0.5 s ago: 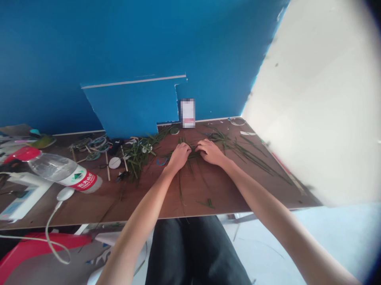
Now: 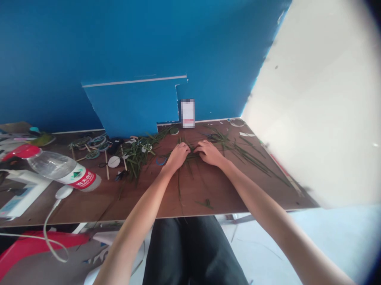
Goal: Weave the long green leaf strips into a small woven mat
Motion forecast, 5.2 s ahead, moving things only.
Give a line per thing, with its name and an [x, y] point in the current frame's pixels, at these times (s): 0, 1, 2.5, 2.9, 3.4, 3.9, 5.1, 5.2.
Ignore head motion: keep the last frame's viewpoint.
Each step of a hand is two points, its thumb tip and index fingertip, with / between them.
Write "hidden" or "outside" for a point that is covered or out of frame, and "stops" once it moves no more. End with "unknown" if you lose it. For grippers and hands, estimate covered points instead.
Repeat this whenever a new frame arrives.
left hand: [189, 150]/[190, 153] [190, 148]/[192, 149] [186, 148]/[186, 149] [182, 146]/[184, 146] [189, 150]/[188, 148] [188, 152]/[191, 153] stops
right hand: [201, 152]/[193, 153] [202, 153]/[194, 154] [201, 153]/[193, 153] [201, 153]/[193, 153] [203, 149]/[198, 151] [202, 150]/[194, 150] [209, 143]/[203, 145] [211, 143]/[205, 140]

